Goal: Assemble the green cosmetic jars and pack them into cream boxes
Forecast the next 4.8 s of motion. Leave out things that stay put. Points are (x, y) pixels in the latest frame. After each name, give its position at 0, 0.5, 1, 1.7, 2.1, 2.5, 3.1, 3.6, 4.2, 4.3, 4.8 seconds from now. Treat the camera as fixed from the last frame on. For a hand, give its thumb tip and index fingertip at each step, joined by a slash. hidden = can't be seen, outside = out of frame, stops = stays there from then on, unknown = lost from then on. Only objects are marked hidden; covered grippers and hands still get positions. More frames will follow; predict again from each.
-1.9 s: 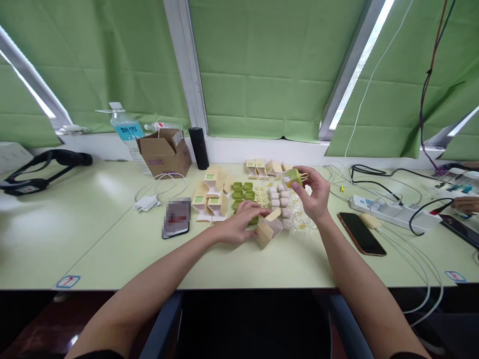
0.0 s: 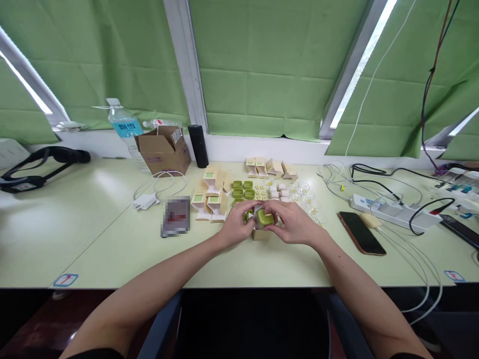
left hand: (253, 219)/(265, 205) (252, 219)/(264, 204) (252, 218)/(264, 203) (255, 215)/(260, 208) (258, 218)/(256, 205) (255, 219)/(259, 217) (254, 223)/(256, 224) (256, 228)/(254, 229) (249, 224)/(264, 216) (251, 226)/(265, 217) (251, 234)/(275, 213)
right hand: (266, 225)/(268, 219) (268, 214)/(268, 217) (262, 220)/(265, 226) (276, 212)/(270, 196) (268, 219)/(262, 204) (267, 222)/(264, 210) (269, 222)/(269, 224) (268, 223)/(273, 230) (274, 204)/(279, 217) (276, 200)/(280, 214) (282, 195)/(281, 203)

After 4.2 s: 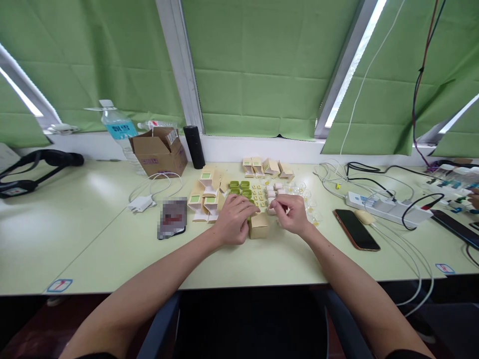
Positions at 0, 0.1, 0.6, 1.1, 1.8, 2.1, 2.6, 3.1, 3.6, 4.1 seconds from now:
small cream box: (259, 226) (260, 226) (265, 229) (266, 230) (267, 232) (267, 220) (247, 188) (237, 172) (232, 163) (230, 164)
left hand: (247, 224)/(261, 216) (249, 226)/(262, 216) (248, 234)/(272, 212) (253, 237)/(271, 214) (260, 241)/(274, 221) (261, 228)/(270, 210) (236, 168)/(239, 152) (239, 174)/(240, 165) (249, 178)/(240, 168) (248, 176)/(247, 172)
right hand: (271, 203)/(276, 216) (273, 199)/(276, 213) (279, 195)/(277, 203) (281, 191)/(279, 199) (278, 194)/(276, 200) (281, 191)/(278, 198) (282, 189)/(279, 197) (279, 193)/(277, 201) (277, 195)/(274, 202) (274, 197)/(273, 205)

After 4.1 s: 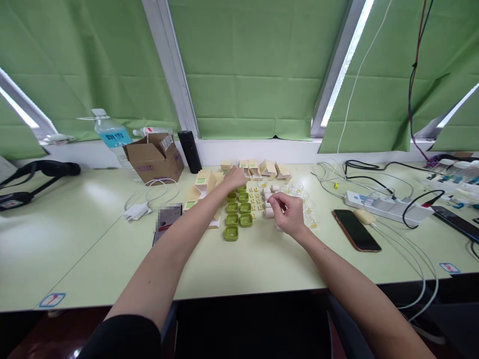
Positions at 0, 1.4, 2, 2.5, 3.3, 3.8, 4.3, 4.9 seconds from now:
green plastic jar cap: (231, 233) (234, 230) (240, 191) (239, 199) (243, 208) (246, 210) stops
left hand: (245, 179)/(244, 175) (233, 239)/(234, 226) (243, 201)/(240, 185) (242, 207)/(242, 191) (242, 211)/(249, 198) (243, 211)/(251, 200) (246, 215)/(255, 203) (248, 216)/(257, 204)
right hand: (270, 200)/(270, 208) (265, 218)/(263, 221) (257, 215)/(257, 218) (264, 212)/(259, 214) (269, 197)/(266, 203) (260, 208)/(255, 206) (257, 211)/(253, 212) (257, 213)/(251, 214)

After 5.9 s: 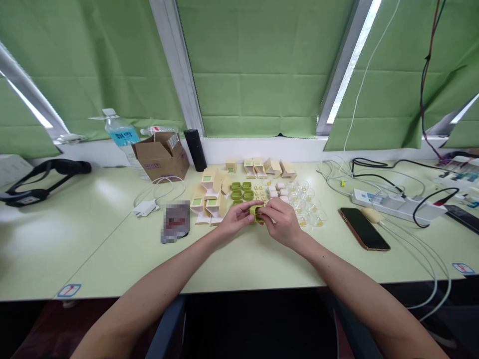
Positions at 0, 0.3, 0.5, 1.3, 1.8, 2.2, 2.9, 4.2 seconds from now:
green plastic jar cap: (256, 212) (256, 213) (257, 211) (259, 206) (261, 204) (258, 206) (258, 206) (248, 199)
left hand: (256, 218)/(264, 203) (259, 219)/(265, 205) (261, 217)/(263, 203) (256, 207)/(252, 207) (250, 203)/(248, 200) (257, 215)/(257, 199) (257, 215)/(256, 200) (252, 206)/(243, 192)
right hand: (263, 211)/(258, 217) (261, 213)/(258, 220) (263, 211)/(259, 219) (259, 213)/(259, 200) (261, 212)/(260, 197) (260, 212)/(257, 201) (263, 213)/(253, 208) (272, 200)/(268, 192)

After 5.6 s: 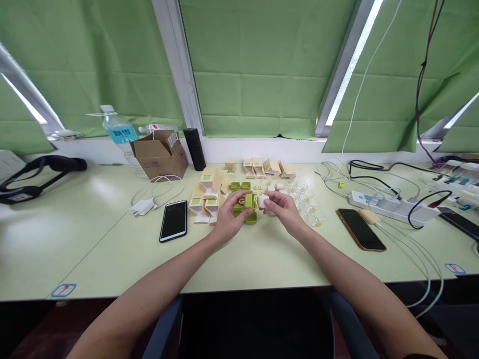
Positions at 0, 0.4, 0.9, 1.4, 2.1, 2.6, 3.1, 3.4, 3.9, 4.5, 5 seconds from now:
white jar insert: (263, 201) (261, 205) (261, 206) (256, 207) (257, 207) (258, 208) (256, 208) (251, 202) (255, 211) stops
right hand: (263, 201)/(261, 199) (261, 204)/(257, 207) (261, 202)/(257, 207) (257, 206)/(253, 206) (258, 205)/(255, 205) (259, 206)/(255, 207) (257, 206)/(253, 207) (255, 212)/(257, 197) (260, 214)/(251, 204) stops

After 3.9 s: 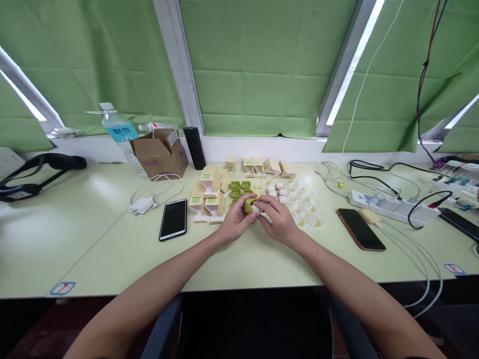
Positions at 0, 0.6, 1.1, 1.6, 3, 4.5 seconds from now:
white jar insert: (254, 210) (253, 212) (253, 210) (252, 210) (252, 210) (247, 204)
left hand: (258, 213)/(258, 197) (257, 211)/(256, 197) (255, 210)/(256, 196) (257, 210)/(257, 198) (258, 210)/(254, 198) (251, 203)/(251, 199)
right hand: (260, 213)/(250, 203) (259, 214)/(250, 203) (258, 214)/(250, 205) (257, 213)/(250, 203) (258, 215)/(250, 205) (251, 217)/(251, 198)

